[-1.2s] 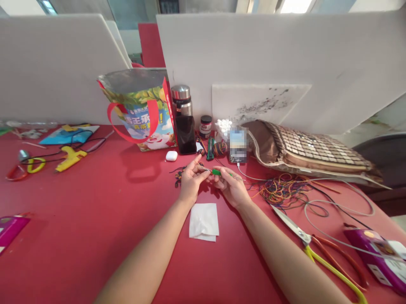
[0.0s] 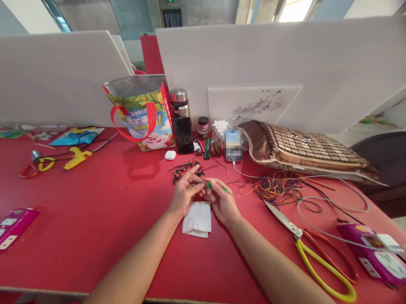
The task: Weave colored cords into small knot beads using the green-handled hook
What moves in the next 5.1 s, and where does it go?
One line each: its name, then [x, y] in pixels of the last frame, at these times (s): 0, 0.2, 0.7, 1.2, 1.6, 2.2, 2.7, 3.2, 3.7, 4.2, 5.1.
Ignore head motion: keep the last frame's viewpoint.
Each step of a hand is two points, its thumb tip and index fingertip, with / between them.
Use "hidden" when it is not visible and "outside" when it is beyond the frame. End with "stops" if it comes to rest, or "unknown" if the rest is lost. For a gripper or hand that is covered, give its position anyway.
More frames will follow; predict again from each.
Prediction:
green-handled hook: [214, 187] [214, 187] [220, 199] [221, 192] [229, 198] [227, 200] [228, 199] [229, 199] stops
colored cord knot bead: [204, 184] [202, 184] [209, 192] [207, 185] [215, 190] [212, 192] [210, 190] [210, 191] [209, 190] stops
left hand: [206, 184]/[200, 165] [206, 183]/[199, 164] [213, 191]/[206, 167] [210, 190]/[202, 164] [217, 192]/[208, 166] [212, 192]/[208, 169] [211, 190]/[206, 166] [211, 191]/[206, 166] [210, 191]/[204, 163] [209, 190]/[202, 162] [210, 189]/[201, 160]
right hand: [210, 181]/[205, 181] [207, 183]/[204, 181] [213, 193]/[213, 189] [214, 189]/[210, 186] [225, 192]/[218, 188] [222, 197]/[216, 190] [221, 197]/[217, 189] [221, 197]/[216, 190] [220, 196]/[216, 189] [221, 196]/[218, 190] [224, 193]/[219, 187]

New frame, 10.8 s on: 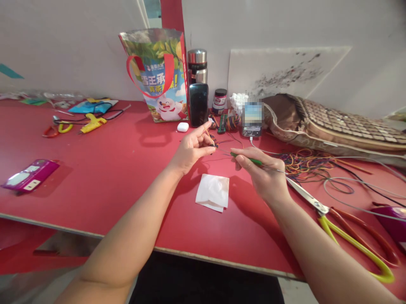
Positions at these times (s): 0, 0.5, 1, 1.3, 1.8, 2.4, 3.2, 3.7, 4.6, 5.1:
green-handled hook: [247, 159] [250, 160] [252, 158] [251, 156] [252, 154] [250, 149] [253, 150] [253, 151] [258, 154] [258, 155]
colored cord knot bead: [214, 147] [213, 150] [215, 155] [220, 154] [222, 152] [228, 152] [225, 150] stops
left hand: [217, 150]/[215, 121] [217, 159]/[228, 133] [222, 161]/[230, 148] [227, 155]/[231, 131] [230, 152]/[229, 130] [232, 148]/[229, 145] [229, 144]/[224, 143] stops
right hand: [236, 157]/[231, 150] [237, 160]/[233, 156] [246, 154]/[238, 155] [246, 151]/[238, 152] [248, 149]/[242, 156] [252, 143]/[242, 149] [254, 145]/[246, 144] [253, 146]/[245, 144] [250, 149]/[243, 146] [250, 150]/[244, 147]

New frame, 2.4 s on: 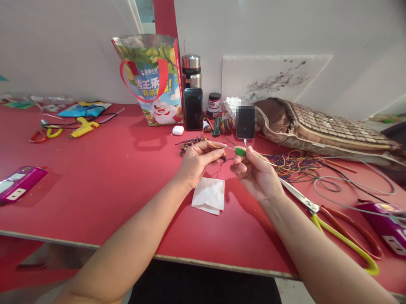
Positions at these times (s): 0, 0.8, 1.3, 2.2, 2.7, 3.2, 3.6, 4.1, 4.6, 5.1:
green-handled hook: [244, 152] [247, 154] [247, 154] [251, 157] [251, 158] [251, 157] [243, 155] [241, 155] [245, 155] [245, 156]

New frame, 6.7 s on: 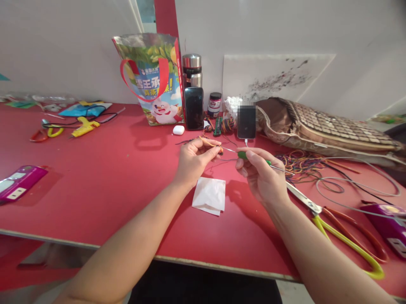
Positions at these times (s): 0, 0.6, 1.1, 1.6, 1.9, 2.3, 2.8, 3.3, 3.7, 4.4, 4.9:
green-handled hook: [253, 158] [253, 158] [254, 158] [249, 164] [247, 166] [247, 168] [246, 166] [252, 161] [250, 161] [252, 162] [247, 162]
left hand: [223, 147]/[220, 146] [224, 147]/[220, 147] [223, 146]/[220, 146] [223, 146]/[218, 147] [223, 146]/[217, 146] [222, 146]/[216, 145] [224, 146]/[220, 145] [226, 148]/[221, 147] [225, 148]/[220, 148] [228, 149]/[224, 141] [227, 152]/[218, 125]
right hand: [246, 152]/[239, 151] [247, 152]/[240, 151] [247, 151]/[240, 151] [240, 158]/[232, 153] [236, 162]/[228, 154] [236, 162]/[226, 156] [235, 163]/[227, 153] [245, 156]/[238, 149] [242, 156]/[234, 148] [241, 157]/[234, 150] [238, 158]/[229, 153]

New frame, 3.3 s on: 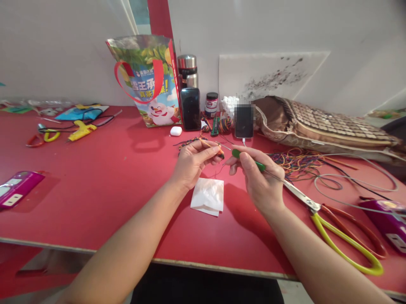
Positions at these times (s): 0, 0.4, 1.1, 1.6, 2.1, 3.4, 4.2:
green-handled hook: [249, 160] [247, 160] [249, 162] [243, 162] [244, 164] [241, 163] [239, 167]
left hand: [222, 148]/[218, 148] [222, 148]/[216, 148] [224, 150]/[221, 142] [224, 153]/[214, 125] [227, 153]/[217, 123] [219, 152]/[208, 131] [219, 154]/[207, 136]
right hand: [241, 156]/[235, 149] [239, 156]/[231, 148] [238, 157]/[230, 151] [234, 158]/[226, 153] [231, 159]/[224, 153] [229, 159]/[223, 152] [227, 164]/[220, 154]

